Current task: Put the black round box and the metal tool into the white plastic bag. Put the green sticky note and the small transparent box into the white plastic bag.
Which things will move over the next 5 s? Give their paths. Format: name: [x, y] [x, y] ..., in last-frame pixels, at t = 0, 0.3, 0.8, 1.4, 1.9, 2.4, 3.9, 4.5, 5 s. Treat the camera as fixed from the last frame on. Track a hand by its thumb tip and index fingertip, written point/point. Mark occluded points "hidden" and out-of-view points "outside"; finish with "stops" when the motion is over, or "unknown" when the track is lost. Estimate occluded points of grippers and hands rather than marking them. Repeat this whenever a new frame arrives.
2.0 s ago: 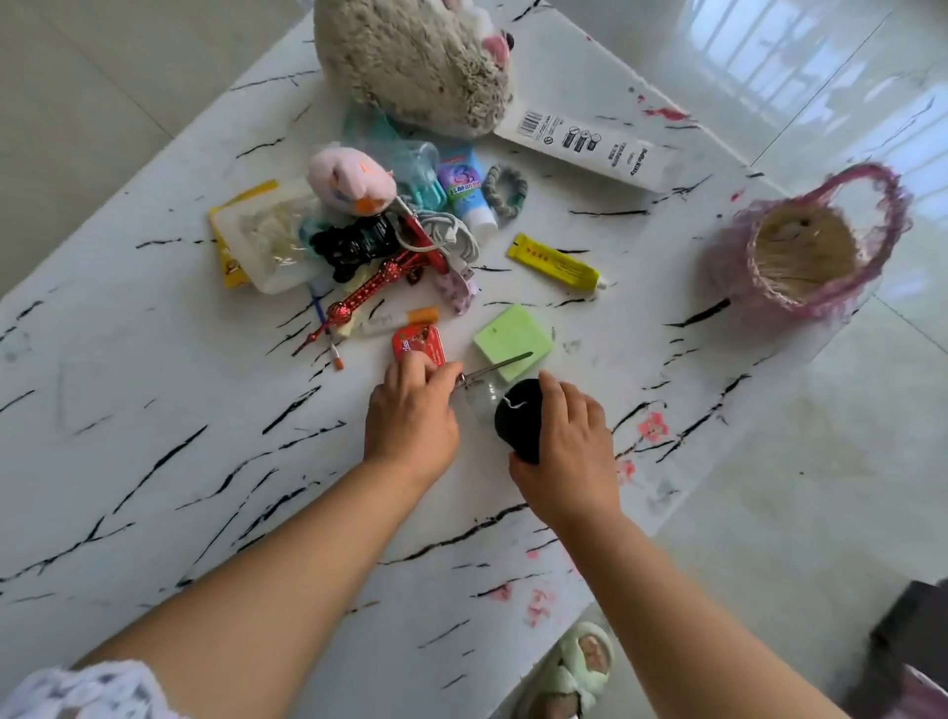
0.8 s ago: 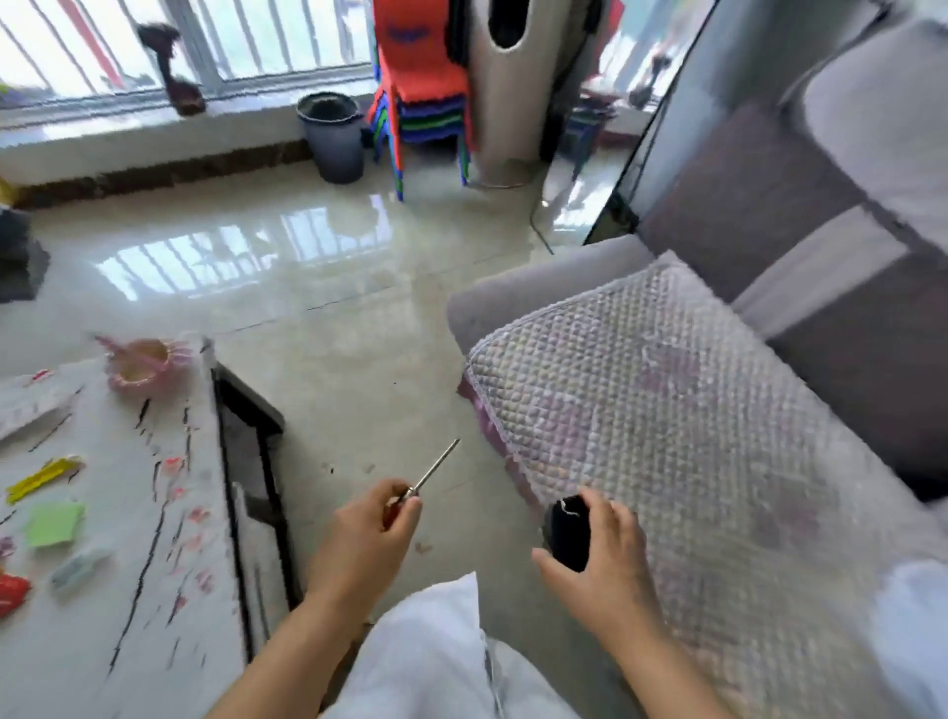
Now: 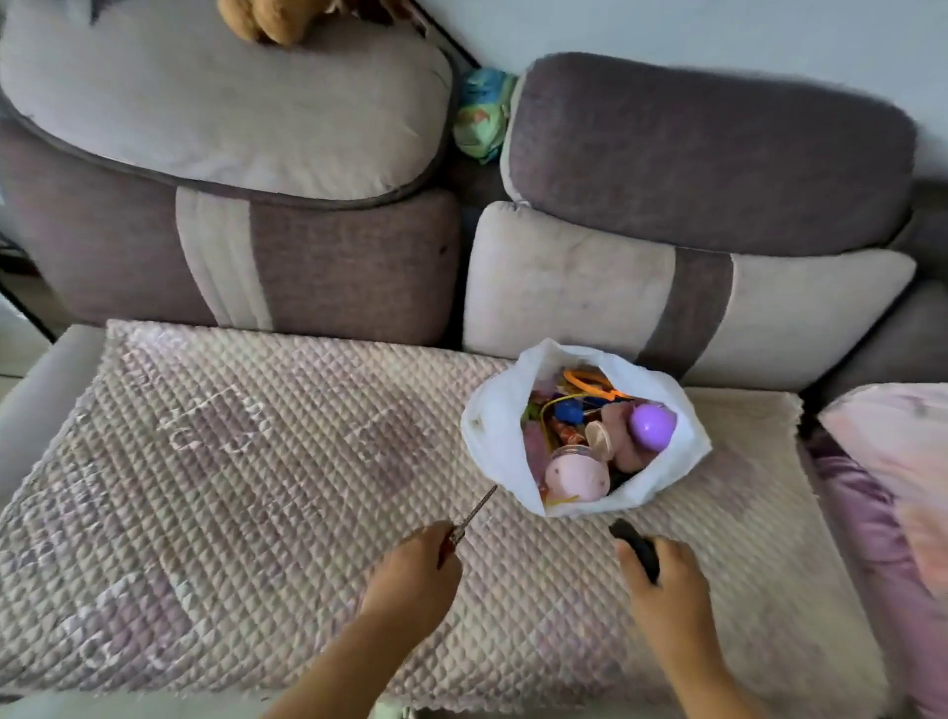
black round box: [635, 549] [656, 505] [632, 449] [627, 462] stops
metal tool with red handle: [465, 523] [516, 466] [527, 467] [537, 468] stops
left hand: [450, 546]/[457, 536] [523, 466]/[524, 458] [557, 439]/[553, 425] [575, 460]/[565, 451] [459, 664]/[452, 657] outside unknown
right hand: [618, 547]/[633, 560] [648, 506]/[657, 501] [644, 446]/[637, 431] [628, 436]/[626, 433] [516, 590]/[516, 582] outside outside outside outside

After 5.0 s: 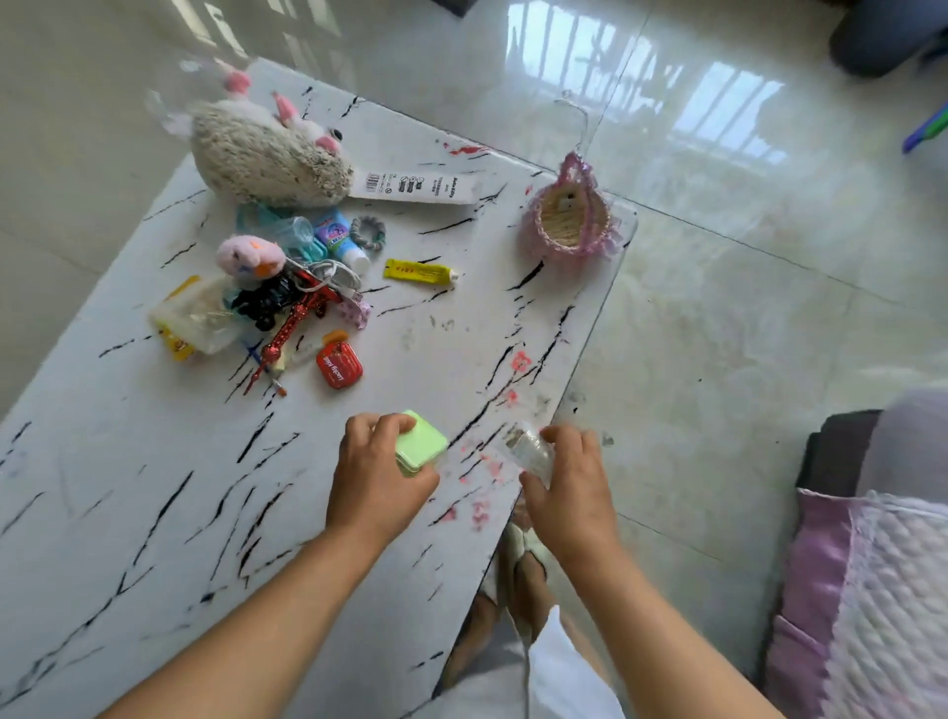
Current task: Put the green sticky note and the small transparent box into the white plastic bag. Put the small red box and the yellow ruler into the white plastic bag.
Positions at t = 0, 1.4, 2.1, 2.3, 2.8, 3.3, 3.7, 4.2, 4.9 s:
green sticky note pad: [418, 442] outside outside outside outside outside stops
small transparent box: [529, 451] hidden outside outside outside outside outside hidden hidden

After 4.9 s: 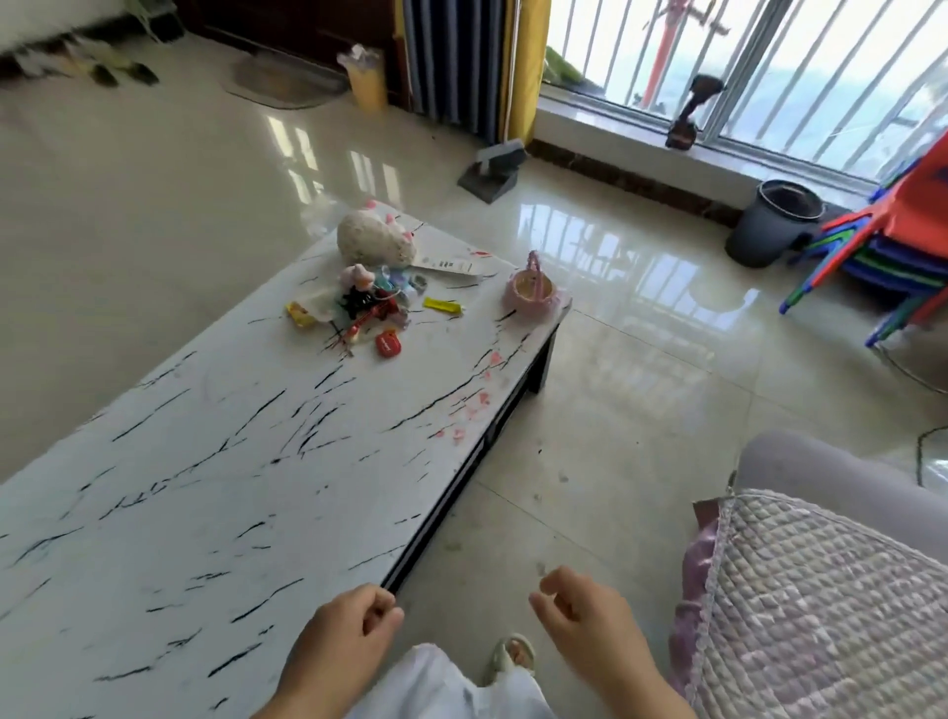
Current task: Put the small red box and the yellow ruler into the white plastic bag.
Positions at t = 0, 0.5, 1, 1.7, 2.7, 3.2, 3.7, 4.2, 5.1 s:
small red box: [388, 344] [388, 344] [388, 344] hidden [444, 345] [515, 390] [652, 659] outside outside
flat yellow ruler-like tube: [443, 307] [443, 307] [443, 307] [438, 303] [504, 317] [616, 416] outside outside hidden
left hand: [402, 611]/[400, 616] [418, 450]/[418, 453] [417, 337]/[415, 342] [396, 354]/[387, 324] [451, 343]/[452, 332] [528, 392]/[534, 379] [668, 685]/[697, 672] outside outside
right hand: [530, 588]/[535, 587] [525, 418]/[536, 419] [488, 313]/[488, 315] [444, 307]/[444, 302] [498, 329]/[498, 314] [593, 417]/[604, 408] outside outside unknown

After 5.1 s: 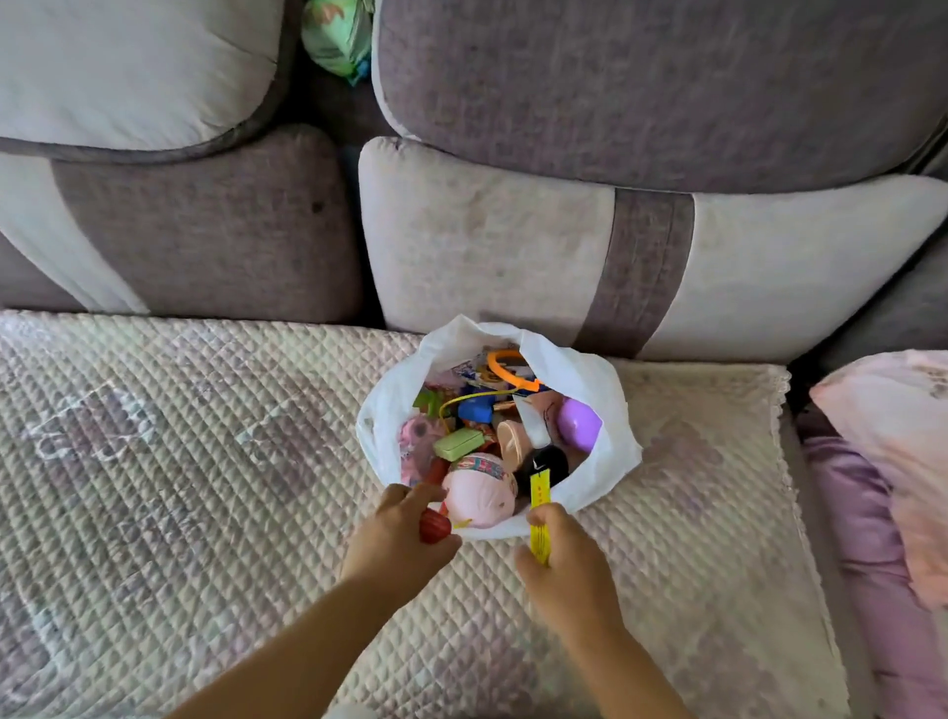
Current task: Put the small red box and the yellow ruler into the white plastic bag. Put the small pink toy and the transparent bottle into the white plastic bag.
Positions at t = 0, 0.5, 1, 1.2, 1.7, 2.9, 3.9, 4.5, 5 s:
small red box: [432, 525] [443, 432] [438, 420] stops
flat yellow ruler-like tube: [539, 514] [502, 429] stops
left hand: [457, 530]/[447, 485] [458, 427]/[448, 396] [443, 459]/[438, 447] [397, 531]/[391, 511] outside unknown
right hand: [516, 542]/[523, 514] [500, 447]/[502, 425] [512, 452]/[513, 430] [492, 503]/[492, 484] outside unknown

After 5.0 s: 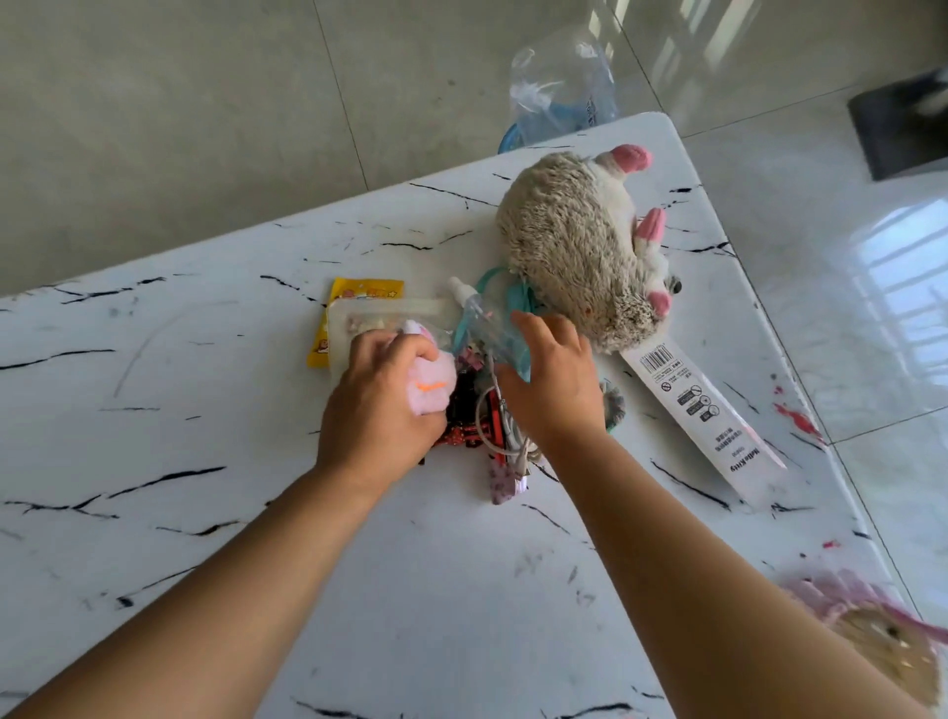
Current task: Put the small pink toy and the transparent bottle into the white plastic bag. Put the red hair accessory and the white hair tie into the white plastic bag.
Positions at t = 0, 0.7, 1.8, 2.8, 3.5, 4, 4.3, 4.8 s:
small pink plush toy: [425, 374] [362, 591] hidden hidden hidden hidden hidden hidden
transparent spray bottle: [493, 326] [514, 587] hidden hidden hidden hidden hidden hidden
left hand: [430, 407]/[432, 356] [384, 674]/[364, 580] unknown
right hand: [506, 360]/[517, 307] [520, 667]/[559, 574] unknown

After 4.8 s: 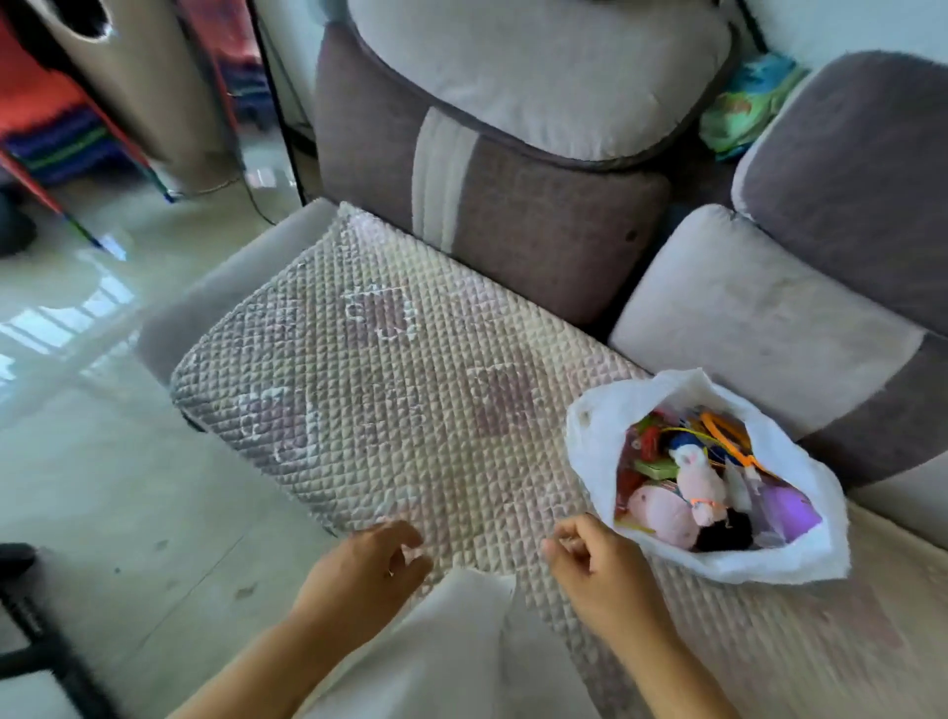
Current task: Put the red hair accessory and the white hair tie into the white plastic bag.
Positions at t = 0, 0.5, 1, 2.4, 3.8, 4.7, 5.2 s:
left hand: [427, 552]/[424, 539] outside outside outside outside outside outside
right hand: [541, 540]/[552, 545] [85, 604]/[113, 609] outside outside outside outside outside

